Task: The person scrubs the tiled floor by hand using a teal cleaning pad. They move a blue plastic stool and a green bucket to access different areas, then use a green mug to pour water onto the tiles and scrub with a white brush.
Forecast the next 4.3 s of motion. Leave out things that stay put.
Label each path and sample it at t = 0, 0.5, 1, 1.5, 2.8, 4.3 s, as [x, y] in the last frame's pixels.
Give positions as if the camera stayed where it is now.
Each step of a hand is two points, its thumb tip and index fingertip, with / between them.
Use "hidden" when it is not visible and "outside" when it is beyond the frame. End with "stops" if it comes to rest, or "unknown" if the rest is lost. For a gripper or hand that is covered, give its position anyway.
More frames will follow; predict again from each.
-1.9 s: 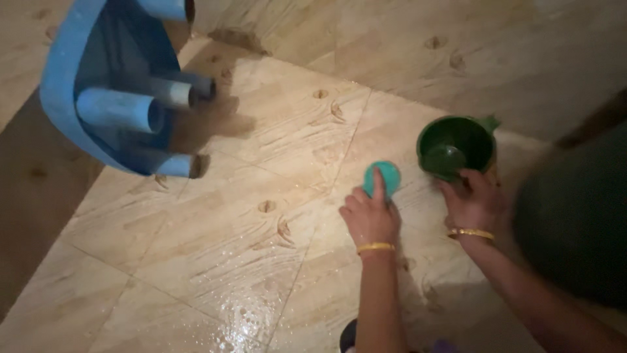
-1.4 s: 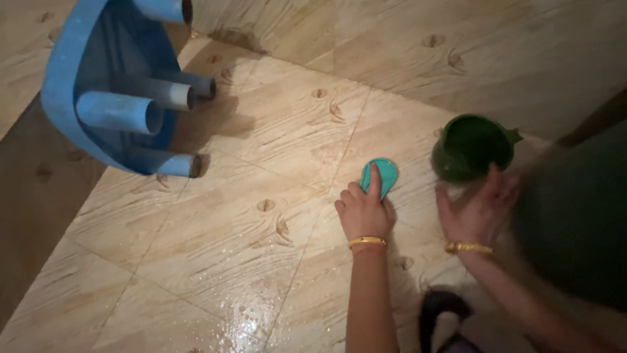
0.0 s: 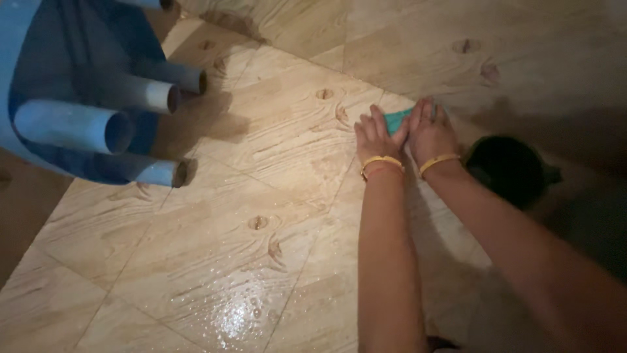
teal scrubbing pad: [400, 122] [419, 195] [424, 139] [423, 150] [413, 133] [357, 295]
left hand: [396, 142]/[406, 116] [407, 231]/[417, 196] [412, 164]/[426, 138] [412, 181]/[426, 149] [407, 164]/[415, 134] [359, 335]/[354, 301]
right hand: [416, 125]/[425, 101] [432, 205]/[439, 181] [435, 155]/[437, 133] [436, 164]/[440, 139] [425, 141]/[432, 110] [375, 289]/[363, 265]

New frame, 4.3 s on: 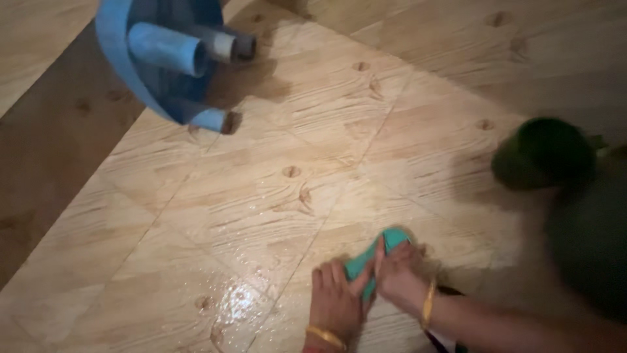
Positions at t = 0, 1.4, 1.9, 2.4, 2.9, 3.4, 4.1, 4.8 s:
teal scrubbing pad: [372, 260] [300, 258] [258, 346] outside outside [259, 323] outside outside
left hand: [372, 292]/[372, 258] [300, 282]/[287, 261] outside/[233, 337] outside outside [248, 335]/[233, 323] outside outside
right hand: [388, 261]/[380, 237] [312, 275]/[295, 243] outside/[249, 330] outside outside [272, 343]/[258, 306] outside outside

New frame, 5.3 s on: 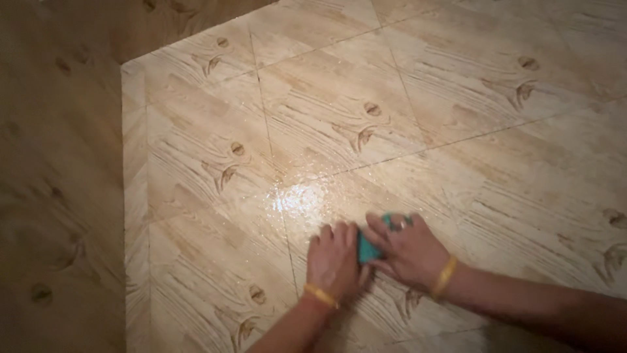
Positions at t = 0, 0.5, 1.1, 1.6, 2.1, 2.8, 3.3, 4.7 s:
teal scrubbing pad: [367, 245] [393, 149] [505, 225] [443, 137] [418, 197] [333, 148] [376, 230] [365, 235]
left hand: [373, 265]/[354, 233] [392, 162]/[377, 137] [489, 222]/[485, 210] [438, 139]/[427, 126] [413, 199]/[399, 180] [331, 155]/[317, 141] [380, 241]/[360, 230] [366, 241]/[348, 236]
right hand: [373, 268]/[365, 232] [404, 164]/[390, 135] [517, 245]/[505, 203] [447, 150]/[445, 122] [435, 209]/[412, 178] [339, 156]/[320, 134] [398, 240]/[370, 223] [382, 240]/[369, 227]

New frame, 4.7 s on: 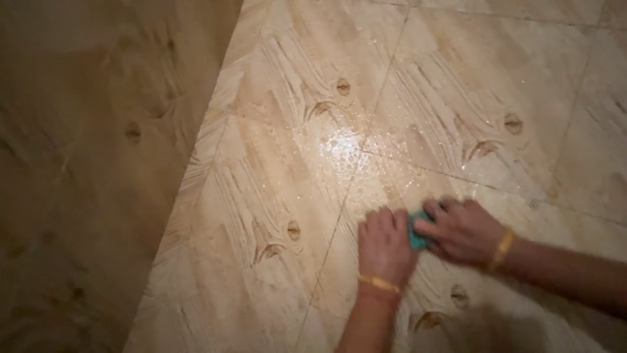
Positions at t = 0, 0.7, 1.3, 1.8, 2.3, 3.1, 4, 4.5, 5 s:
teal scrubbing pad: [416, 229] [395, 215] [346, 203] [349, 201] [431, 219] [497, 282] [406, 164] [394, 219] [406, 148]
left hand: [416, 235]/[403, 220] [393, 229]/[382, 209] [351, 211]/[332, 195] [353, 212]/[335, 195] [426, 229]/[417, 212] [490, 287]/[482, 268] [409, 178]/[398, 156] [386, 220]/[391, 202] [396, 152]/[402, 134]
right hand: [427, 244]/[424, 225] [408, 228]/[402, 213] [352, 208]/[346, 197] [354, 208]/[352, 195] [441, 235]/[435, 216] [505, 303]/[506, 284] [408, 177]/[415, 161] [397, 238]/[398, 217] [403, 165]/[410, 148]

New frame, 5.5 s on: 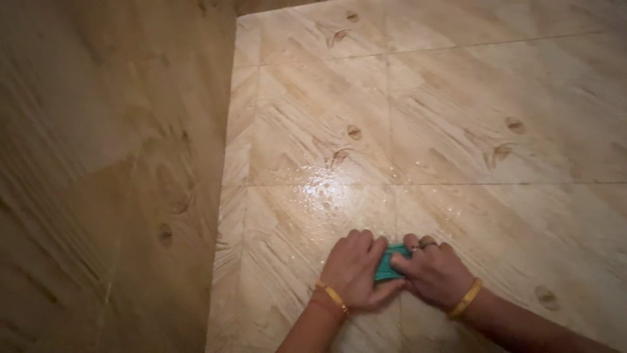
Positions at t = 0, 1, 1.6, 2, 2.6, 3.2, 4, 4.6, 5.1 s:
teal scrubbing pad: [389, 262] [318, 278] [261, 204] [297, 323] [321, 218] [403, 259] [476, 279] [531, 175] [558, 287]
left hand: [403, 285]/[383, 252] [313, 279]/[298, 266] [251, 208]/[237, 204] [298, 318]/[284, 312] [309, 209]/[302, 208] [399, 246]/[387, 245] [480, 267]/[464, 259] [531, 158]/[514, 150] [564, 272]/[546, 256]
right hand: [400, 281]/[396, 261] [341, 304]/[315, 278] [276, 212]/[260, 205] [319, 338]/[308, 321] [323, 229]/[319, 205] [410, 278]/[404, 248] [469, 301]/[476, 270] [526, 184]/[534, 165] [553, 313]/[559, 287]

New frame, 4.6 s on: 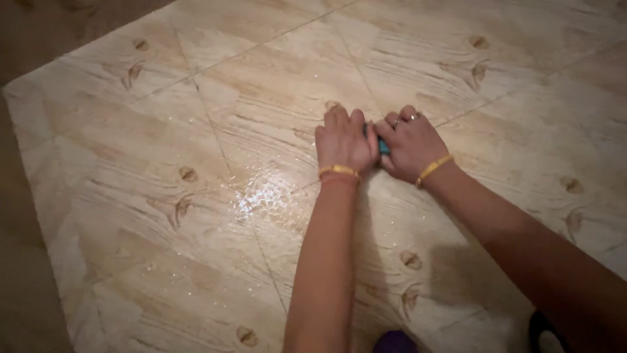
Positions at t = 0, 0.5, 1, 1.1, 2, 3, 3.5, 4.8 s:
teal scrubbing pad: [379, 139] [446, 224] [463, 212] [457, 173] [503, 233] [525, 125] [554, 210] [536, 158]
left hand: [372, 125]/[357, 123] [442, 211]/[425, 202] [464, 203]/[451, 195] [452, 164]/[438, 158] [505, 223]/[487, 209] [527, 114]/[511, 109] [560, 200]/[537, 183] [535, 170]/[524, 132]
right hand: [380, 150]/[378, 129] [454, 246]/[449, 222] [477, 230]/[470, 216] [467, 185]/[460, 175] [513, 259]/[509, 241] [523, 144]/[527, 129] [554, 227]/[573, 196] [625, 170]/outside

